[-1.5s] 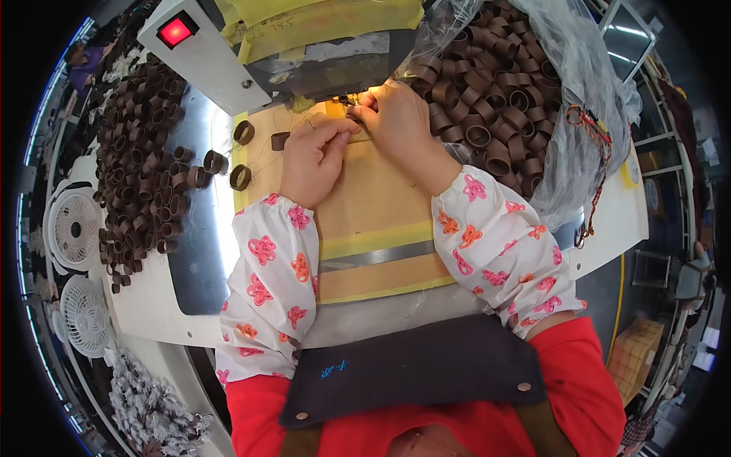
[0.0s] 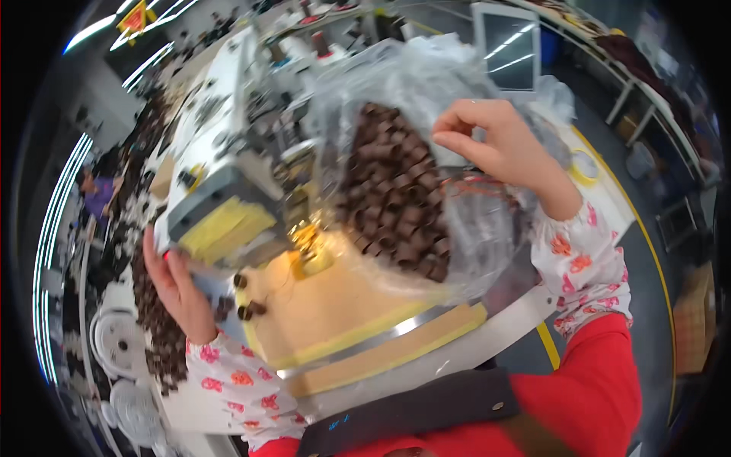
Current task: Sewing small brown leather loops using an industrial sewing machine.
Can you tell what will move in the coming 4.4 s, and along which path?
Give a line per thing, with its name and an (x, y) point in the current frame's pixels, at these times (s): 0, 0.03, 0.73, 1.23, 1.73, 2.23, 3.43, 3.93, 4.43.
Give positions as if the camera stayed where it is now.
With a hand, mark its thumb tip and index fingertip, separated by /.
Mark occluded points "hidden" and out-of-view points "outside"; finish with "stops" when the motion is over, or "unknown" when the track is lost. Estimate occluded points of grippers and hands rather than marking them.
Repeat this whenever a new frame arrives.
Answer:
left hand: (175, 252)/(156, 230) (175, 247)/(154, 225) (166, 255)/(148, 234) (153, 260)/(145, 232) (152, 262)/(147, 233) (152, 263)/(147, 234) (319, 293)/(293, 271) (295, 300)/(267, 283) (324, 340)/(317, 327)
right hand: (444, 146)/(446, 140) (460, 121)/(463, 118) (533, 96)/(541, 100) (529, 109)/(534, 113) (526, 73)/(533, 79) (526, 59)/(538, 68) (550, 184)/(549, 181) (479, 233)/(480, 224) (384, 193)/(383, 184)

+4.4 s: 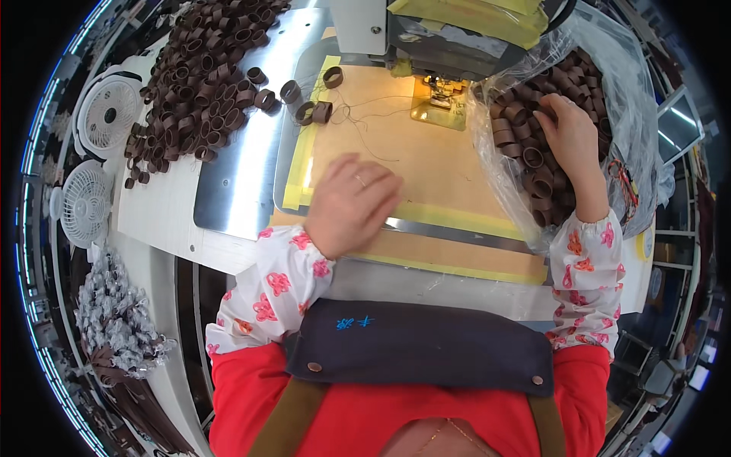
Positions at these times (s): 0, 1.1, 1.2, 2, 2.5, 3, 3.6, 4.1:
brown leather loop: hidden (448, 121) (450, 120) (440, 130) (433, 116) (436, 104) stops
left hand: (390, 199)/(396, 180) (427, 112)/(416, 108) (428, 111)/(417, 109) (427, 126)/(434, 117) (427, 124)/(425, 108) (432, 111)/(417, 100) (434, 107)/(416, 101) (427, 107)/(413, 103)
right hand: (541, 111)/(545, 105) (456, 123)/(454, 112) (457, 123)/(454, 112) (451, 133)/(454, 147) (443, 130)/(449, 119) (452, 114)/(456, 112) (453, 108)/(458, 108) (444, 109)/(452, 108)

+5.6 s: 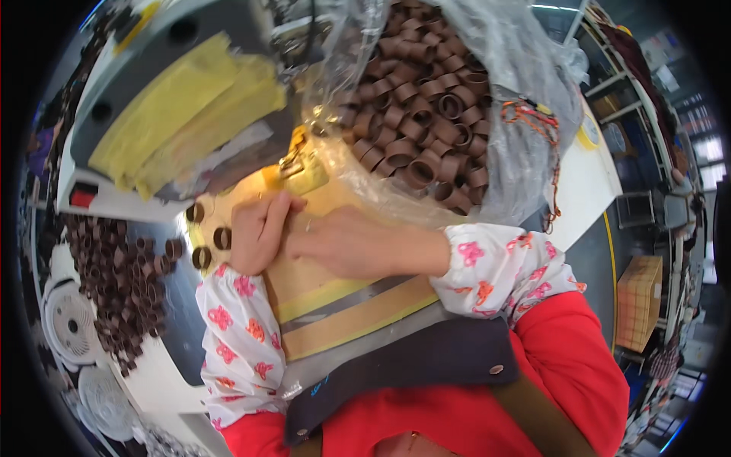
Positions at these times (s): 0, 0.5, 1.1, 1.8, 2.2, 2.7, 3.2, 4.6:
brown leather loop: hidden (287, 177) (285, 170) (286, 170) (289, 170) (211, 211) stops
brown leather loop: hidden hidden hidden hidden hidden hidden (424, 167) (293, 170)
left hand: (275, 193)/(287, 199) (290, 188)/(279, 176) (286, 173)/(276, 175) (285, 172)/(274, 180) (286, 173)/(277, 178) (234, 238)/(229, 247) (284, 192)/(270, 168) (290, 175)/(278, 171)
right hand: (307, 245)/(299, 241) (310, 178)/(312, 171) (304, 164)/(307, 161) (303, 164)/(308, 161) (303, 164)/(309, 161) (343, 188)/(349, 176) (432, 165)/(429, 153) (308, 170)/(310, 165)

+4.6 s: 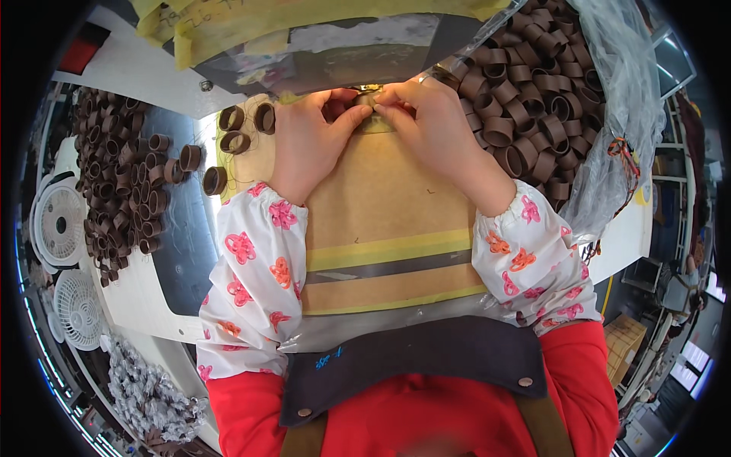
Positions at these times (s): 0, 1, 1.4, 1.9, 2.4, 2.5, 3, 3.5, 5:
brown leather loop: (368, 103) (357, 99) (365, 97) (382, 136) (373, 123) (371, 121) (362, 109) (366, 101) (305, 134)
left hand: (362, 108)/(347, 99) (356, 102)/(337, 103) (362, 102)/(345, 99) (379, 148)/(355, 140) (375, 127)/(382, 118) (372, 131)/(368, 129) (356, 121)/(346, 107) (355, 105)/(328, 121) (289, 146)/(276, 159)
right hand: (387, 108)/(392, 104) (377, 105)/(383, 101) (381, 102)/(390, 100) (395, 139)/(402, 127) (382, 165)/(372, 160) (379, 181)/(369, 177) (387, 117)/(391, 111) (386, 102)/(391, 98) (365, 165)/(370, 145)

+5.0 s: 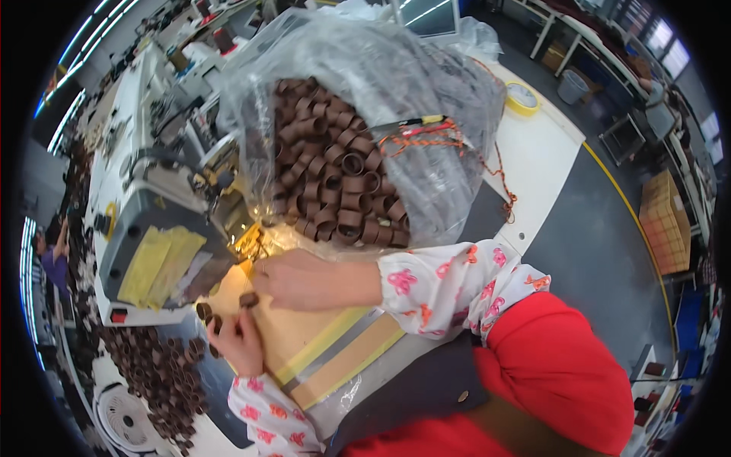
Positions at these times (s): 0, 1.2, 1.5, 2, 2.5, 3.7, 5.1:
clear plastic bag of brown loops: (360, 137) (387, 128) (389, 121) (386, 118) (394, 117) (376, 142) (401, 214)
white handwritten tag with cloth tie: hidden (470, 55) (470, 55) (470, 55) hidden (351, 230) (386, 295)
left hand: (243, 313)/(243, 324) (432, 83)/(433, 72) (427, 67)/(412, 67) (428, 61)/(426, 47) (448, 75)/(435, 66) (261, 265)/(267, 245) (363, 301)/(348, 287)
right hand: (277, 301)/(272, 288) (455, 67)/(456, 66) (461, 67)/(456, 68) (452, 70)/(453, 63) (459, 72)/(458, 71) (415, 261)/(392, 234) (378, 231)/(372, 214)

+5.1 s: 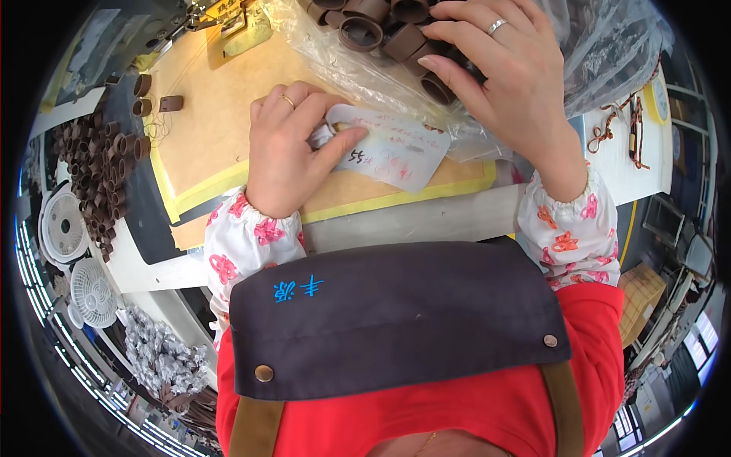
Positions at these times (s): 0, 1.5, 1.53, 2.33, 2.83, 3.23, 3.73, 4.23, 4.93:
clear plastic bag of brown loops: (491, 57) outside outside outside outside outside outside outside outside
white handwritten tag with cloth tie: (386, 146) (367, 97) (366, 96) (396, 38) (405, 35) (413, 33) (619, 21) (641, 26) hidden
left hand: (350, 134)/(341, 105) (328, 93)/(334, 99) (327, 92)/(332, 98) (331, 52)/(338, 49) unknown
right hand: (437, 54)/(446, 26) (442, 64)/(454, 61) (443, 64)/(454, 57) (550, 20)/(565, 20) (562, 25)/(578, 32) (583, 37)/(594, 40) (569, 372)/(614, 386) (648, 52)/(670, 60) (554, 111)/(581, 70)

